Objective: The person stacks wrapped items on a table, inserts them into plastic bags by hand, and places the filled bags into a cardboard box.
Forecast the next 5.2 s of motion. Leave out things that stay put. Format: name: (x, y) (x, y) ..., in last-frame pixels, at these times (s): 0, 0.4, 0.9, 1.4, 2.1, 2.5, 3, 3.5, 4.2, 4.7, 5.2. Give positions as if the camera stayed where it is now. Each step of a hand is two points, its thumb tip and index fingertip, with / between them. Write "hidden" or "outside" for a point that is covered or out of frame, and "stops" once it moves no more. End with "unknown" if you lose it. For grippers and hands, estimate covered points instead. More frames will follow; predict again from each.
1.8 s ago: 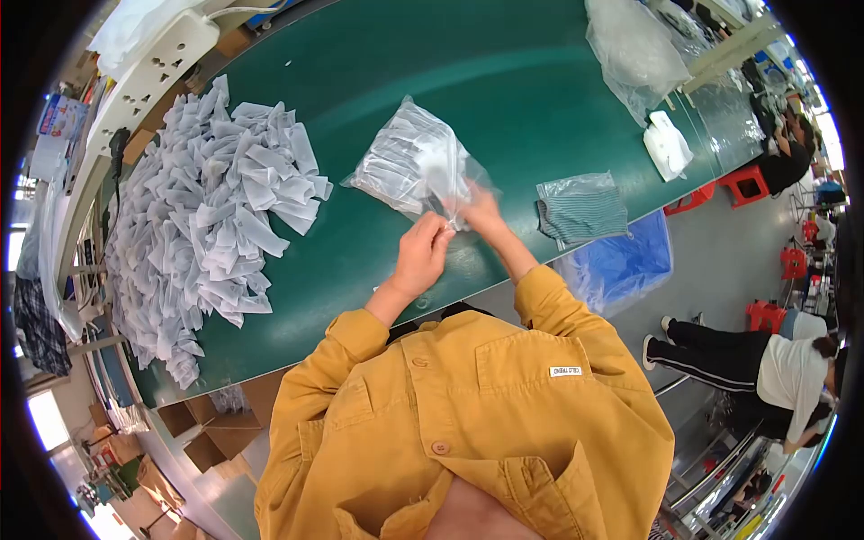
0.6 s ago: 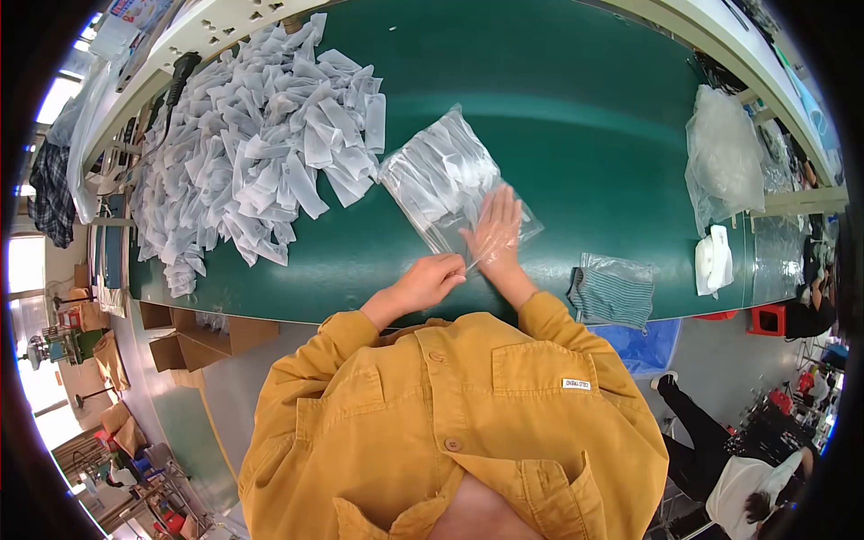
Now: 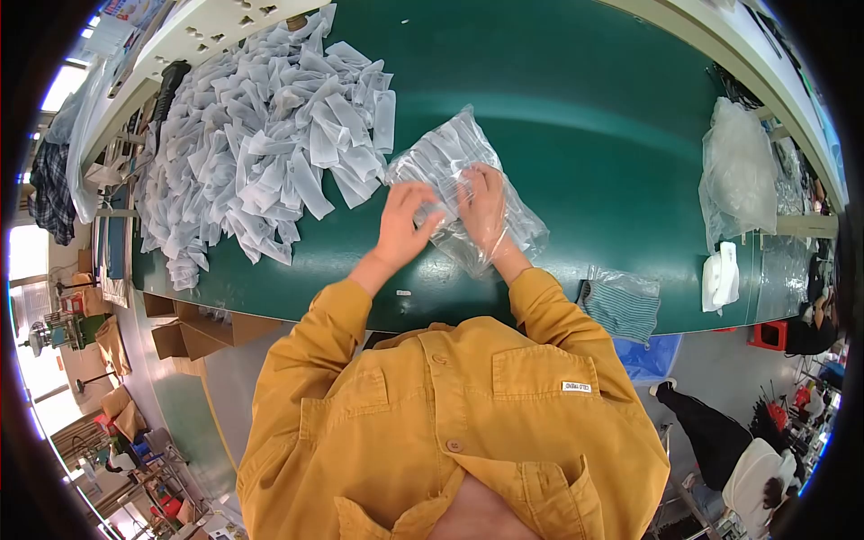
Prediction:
clear plastic bag of wrapped items: (463, 189) (466, 190) (465, 191) (464, 193) (453, 183) (458, 181) (462, 181) (457, 189) (437, 188) stops
left hand: (437, 214)/(434, 201) (435, 164)/(451, 147) (436, 172)/(449, 156) (461, 223)/(457, 174) (480, 269)/(481, 267) (467, 259)/(469, 253) (463, 265)/(464, 262) (438, 283)/(435, 276) (262, 257)/(258, 253) (266, 273)/(263, 273) (274, 294)/(271, 283)
right hand: (462, 186)/(467, 172) (463, 185)/(470, 167) (458, 184)/(464, 173) (470, 187)/(470, 177) (423, 204)/(433, 208) (439, 190)/(445, 184) (476, 239)/(475, 209) (470, 234)/(472, 218) (275, 256)/(272, 242) (251, 252)/(249, 238) (301, 252)/(303, 246)

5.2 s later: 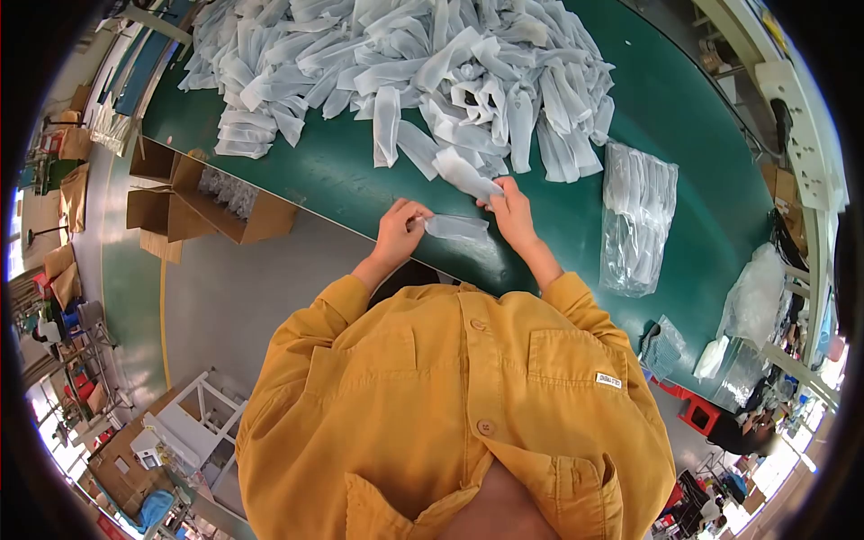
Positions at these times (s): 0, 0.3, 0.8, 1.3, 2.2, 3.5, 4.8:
stack of white wrapped items: (456, 228) (462, 229) (462, 229) (443, 228) (431, 231) (443, 209) (627, 294)
item in translucent white sleeve: (467, 177) (468, 194) (460, 203) hidden hidden hidden hidden
item in translucent white sleeve: (419, 148) (419, 148) (419, 148) (413, 145) (406, 187) hidden hidden
left hand: (416, 222)/(426, 209) (431, 224)/(442, 214) (448, 229)/(453, 217) (430, 242)/(435, 216) (417, 244)/(422, 212) (431, 201)/(414, 157) (619, 291)/(625, 279)
right hand: (492, 195)/(490, 189) (494, 208)/(500, 198) (476, 215)/(484, 205) (427, 166)/(431, 153) (433, 194)/(432, 181) (449, 247)/(465, 195) (619, 316)/(627, 296)

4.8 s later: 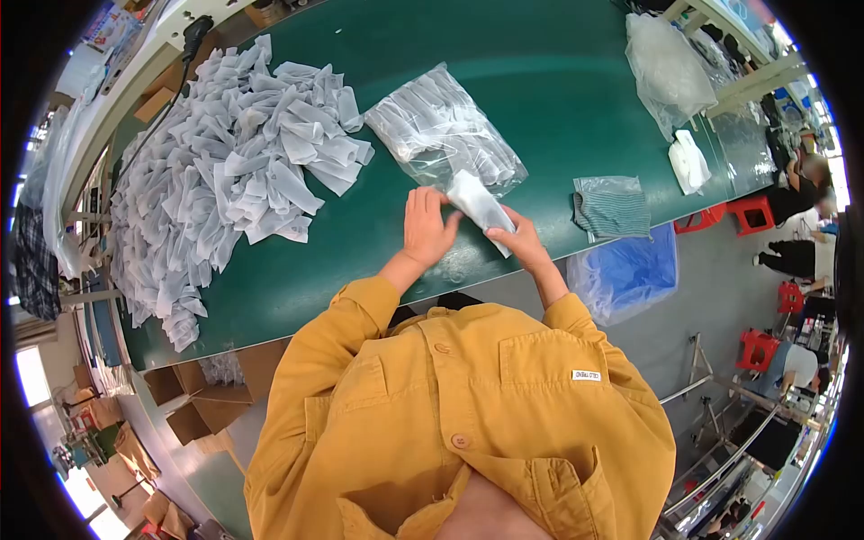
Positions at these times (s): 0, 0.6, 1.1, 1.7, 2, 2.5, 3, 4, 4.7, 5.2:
stack of white wrapped items: (481, 207) (485, 199) (531, 190) (469, 197) (450, 178) (440, 166) hidden hidden hidden hidden
left hand: (457, 215)/(444, 201) (462, 192)/(453, 186) (457, 204)/(455, 185) (439, 188)/(437, 184) (431, 186)/(430, 181) (451, 195)/(450, 190) (455, 202)/(455, 197) (462, 210)/(463, 185) (455, 207)/(451, 198) (258, 230)/(250, 237)
right hand: (486, 231)/(491, 206) (495, 217)/(490, 204) (557, 212)/(532, 197) (475, 215)/(477, 201) (443, 193)/(462, 186) (445, 194)/(464, 169) (440, 191)/(453, 163) (506, 181)/(514, 176) (462, 203)/(473, 207) (332, 215)/(343, 207)

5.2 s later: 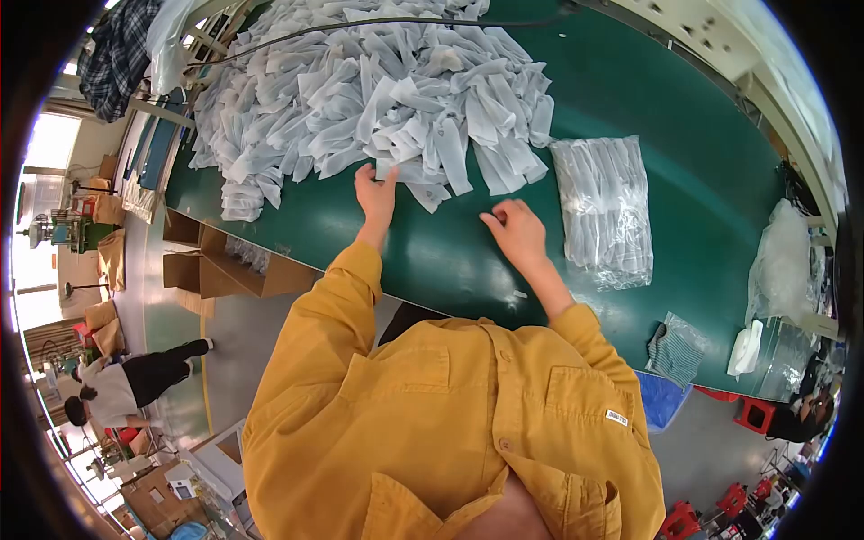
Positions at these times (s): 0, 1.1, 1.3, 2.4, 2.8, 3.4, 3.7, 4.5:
stack of white wrapped items: (402, 171) (395, 241) (403, 247) (399, 235) (393, 238) (398, 237) (404, 246) (428, 258)
item in translucent white sleeve: hidden hidden hidden (386, 152) (390, 198) hidden hidden hidden
item in translucent white sleeve: hidden hidden hidden hidden hidden hidden (433, 153) (437, 217)
left hand: (392, 169)/(377, 169) (383, 245)/(385, 230) (388, 253)/(388, 239) (394, 250)/(400, 230) (388, 247)/(392, 216) (396, 261)/(397, 236) (403, 268)/(406, 246) (419, 277)/(432, 243)
right hand: (486, 216)/(499, 215) (421, 232)/(434, 224) (423, 240)/(435, 225) (405, 177)/(405, 168) (411, 214)/(415, 211) (401, 122)/(404, 120) (444, 127)/(449, 130) (450, 239)/(460, 227)

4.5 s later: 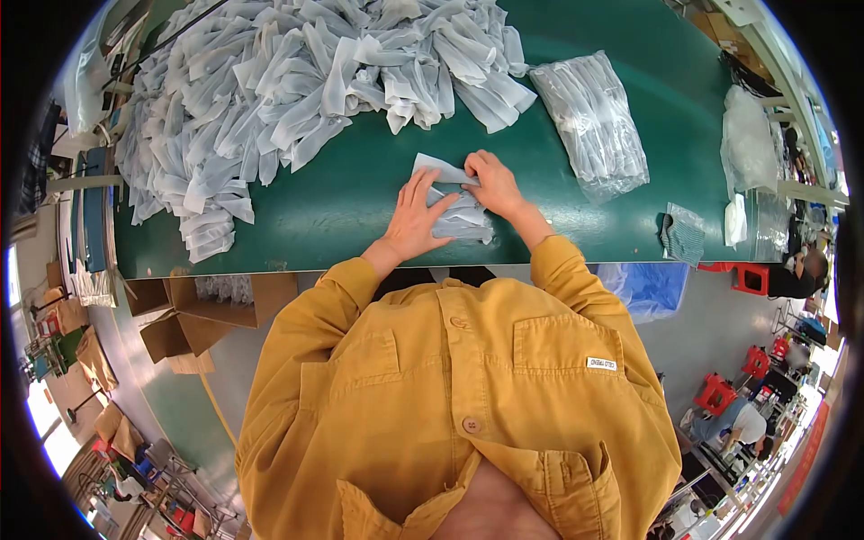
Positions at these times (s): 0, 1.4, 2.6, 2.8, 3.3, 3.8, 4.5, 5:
stack of white wrapped items: (454, 215) (452, 202) (464, 204) (464, 203) (465, 206) (461, 218) (647, 226) (623, 149)
left hand: (448, 237)/(456, 196) (457, 205)/(439, 160) (458, 241)/(466, 176) (457, 241)/(467, 176) (457, 235)/(466, 177) (452, 238)/(463, 193) (618, 181)/(621, 172) (642, 192)/(641, 189)
right hand: (465, 188)/(474, 172) (456, 240)/(465, 176) (480, 219)/(491, 202) (487, 213)/(494, 207) (468, 238)/(471, 180) (466, 238)/(467, 199) (638, 253)/(663, 237) (616, 149)/(644, 135)

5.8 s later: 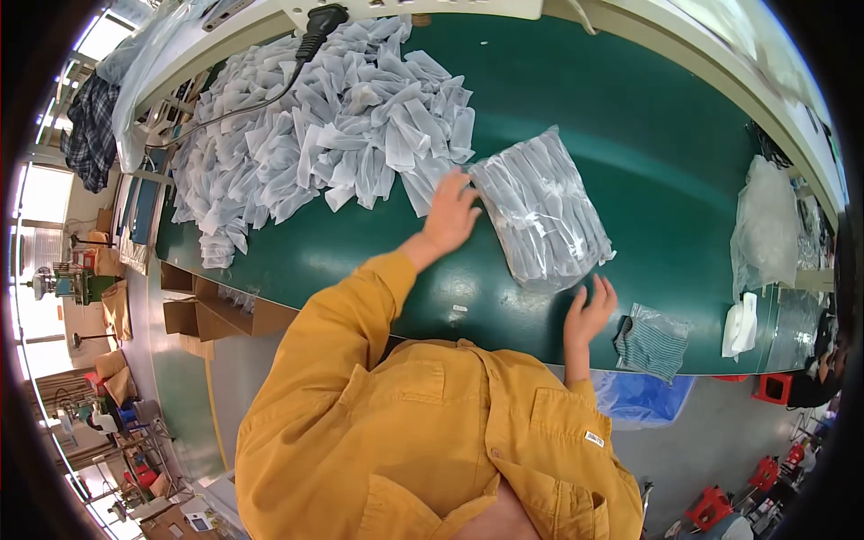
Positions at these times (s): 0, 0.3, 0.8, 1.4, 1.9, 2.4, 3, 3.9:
stack of white wrapped items: (427, 186) (423, 192) (365, 245) (348, 260) (361, 281) (358, 302) (364, 299) (367, 289)
item in translucent white sleeve: hidden hidden hidden hidden hidden (379, 242) (355, 236) hidden
item in translucent white sleeve: hidden hidden (362, 227) (346, 224) stops
left hand: (478, 211)/(475, 195) (447, 219)/(454, 195) (352, 282)/(368, 277) (358, 257)/(360, 241) (362, 290)/(360, 284) (358, 306)/(360, 298) (366, 309)/(366, 298) (370, 302)/(372, 281)
right hand: (582, 289)/(595, 276) (579, 291)/(589, 278) (393, 243)/(384, 228) (368, 251)/(367, 235) (385, 281)/(383, 264) (367, 254)/(371, 239) (350, 236)/(355, 230) (367, 230)/(368, 217)

